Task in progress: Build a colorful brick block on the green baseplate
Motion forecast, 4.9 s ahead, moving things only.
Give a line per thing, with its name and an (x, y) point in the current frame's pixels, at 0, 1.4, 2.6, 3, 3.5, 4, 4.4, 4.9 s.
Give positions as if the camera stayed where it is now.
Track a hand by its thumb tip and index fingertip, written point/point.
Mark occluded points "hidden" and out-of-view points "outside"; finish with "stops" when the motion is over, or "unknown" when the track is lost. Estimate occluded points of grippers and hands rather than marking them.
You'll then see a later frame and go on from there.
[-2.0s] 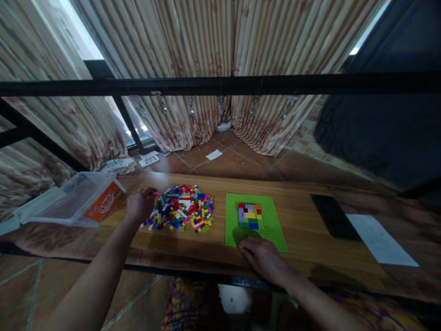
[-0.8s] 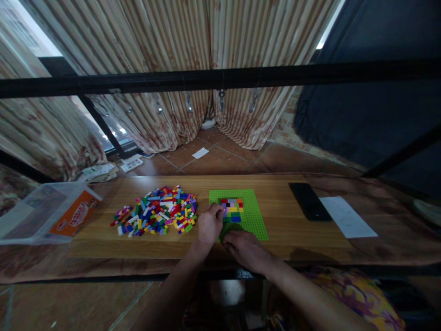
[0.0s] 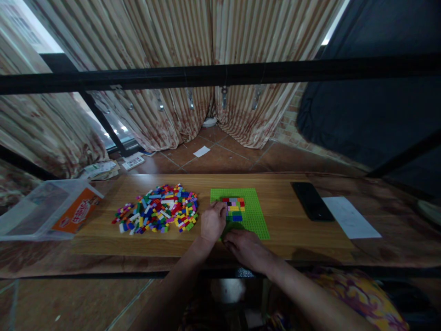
small pink brick: hidden hidden hidden (140, 200) (175, 206) (216, 213) (227, 205) (228, 208)
left hand: (225, 209)/(228, 209) (226, 211)/(228, 211) (136, 224)/(139, 219) (132, 201)/(136, 195) (137, 197)/(140, 199) (214, 213)/(218, 215) (226, 208)/(229, 210) (227, 209)/(230, 209)

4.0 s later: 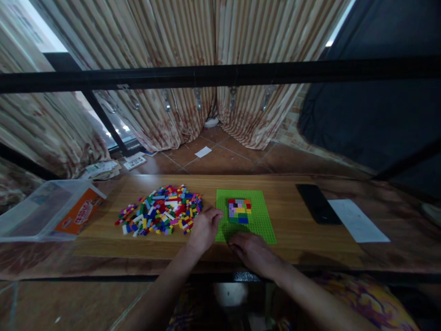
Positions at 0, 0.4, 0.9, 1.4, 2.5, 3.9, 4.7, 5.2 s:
small pink brick: (221, 215) (232, 207) (233, 209) (232, 207) (231, 211) stops
left hand: (219, 214)/(223, 217) (231, 210)/(234, 212) (232, 210)/(235, 211) (230, 209)/(233, 210) (221, 208)/(225, 209) (111, 225)/(114, 220) (118, 223)/(119, 221) (117, 224)/(119, 220)
right hand: (234, 246)/(231, 250) (234, 246)/(231, 250) (234, 246)/(232, 250) (233, 246)/(230, 249) (237, 242)/(235, 248) (222, 234)/(221, 219) (186, 231)/(189, 226) (180, 228)/(180, 222)

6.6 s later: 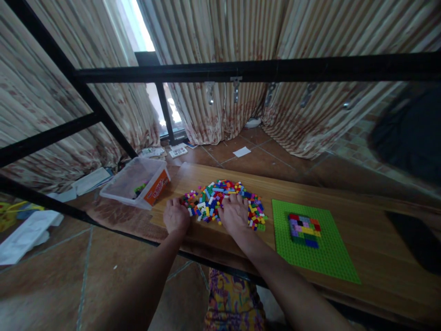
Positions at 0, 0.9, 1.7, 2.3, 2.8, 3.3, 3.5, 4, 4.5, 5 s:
small pale brick: hidden (253, 213) (300, 228) (317, 228) (316, 228) (316, 228) (318, 227) (317, 229) stops
right hand: (221, 208)/(224, 205) (252, 212)/(249, 213) (305, 229)/(301, 229) (319, 230)/(314, 228) (315, 225)/(313, 226) (319, 227)/(314, 228) (321, 227)/(317, 231) (319, 232)/(315, 233) stops

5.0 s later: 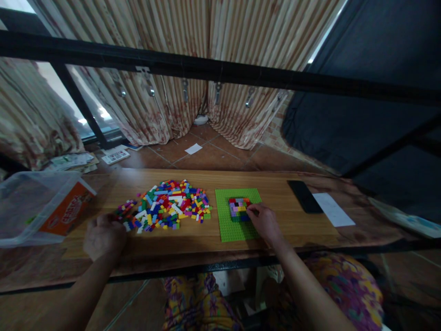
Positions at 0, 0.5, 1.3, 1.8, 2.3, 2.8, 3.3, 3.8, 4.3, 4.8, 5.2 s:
right hand: (249, 210)/(247, 212) (252, 208)/(250, 209) (247, 206)/(246, 207) (248, 205)/(248, 204) (248, 205)/(249, 204) (255, 203)/(256, 203) (217, 219)/(215, 219) (176, 221)/(170, 216) (177, 220)/(174, 215) (198, 229)/(202, 219) (192, 230)/(194, 225)

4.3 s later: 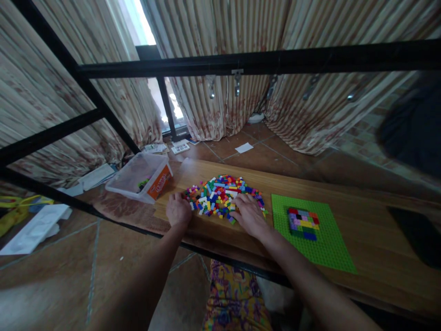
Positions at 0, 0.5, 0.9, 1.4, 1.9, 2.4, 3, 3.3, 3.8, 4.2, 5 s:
small yellow and white brick: hidden (259, 222) (254, 224) (253, 221) (248, 223) (247, 219) (249, 228) (247, 228) (243, 214) hidden hidden
right hand: (232, 212)/(230, 206) (257, 228)/(260, 219) (251, 226)/(250, 222) (254, 220)/(251, 224) (248, 215)/(244, 214) (247, 218)/(244, 213) (249, 231)/(246, 224) (247, 228)/(244, 227) (245, 216)/(241, 215) (241, 218)/(241, 210) (247, 223)/(243, 219)

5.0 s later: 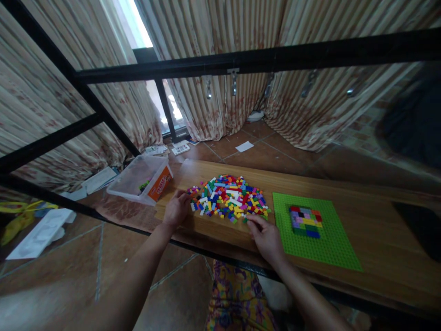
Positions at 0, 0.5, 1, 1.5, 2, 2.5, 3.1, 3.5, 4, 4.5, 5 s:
small magenta brick: hidden hidden (235, 228) (227, 226) (219, 224) (243, 230) (323, 220) (320, 219) stops
left hand: (189, 199)/(193, 200) (189, 199)/(191, 194) (233, 230)/(227, 216) (236, 239)/(240, 238) (224, 227)/(222, 225) (246, 236)/(247, 230) unknown
right hand: (249, 222)/(245, 218) (248, 222)/(244, 220) (236, 221)/(233, 222) (233, 233)/(231, 236) (225, 206)/(221, 204) (244, 232)/(241, 233) (326, 221)/(320, 221) (321, 219)/(318, 219) (320, 219)/(317, 218) (320, 218)/(319, 214) (317, 217)/(321, 213)

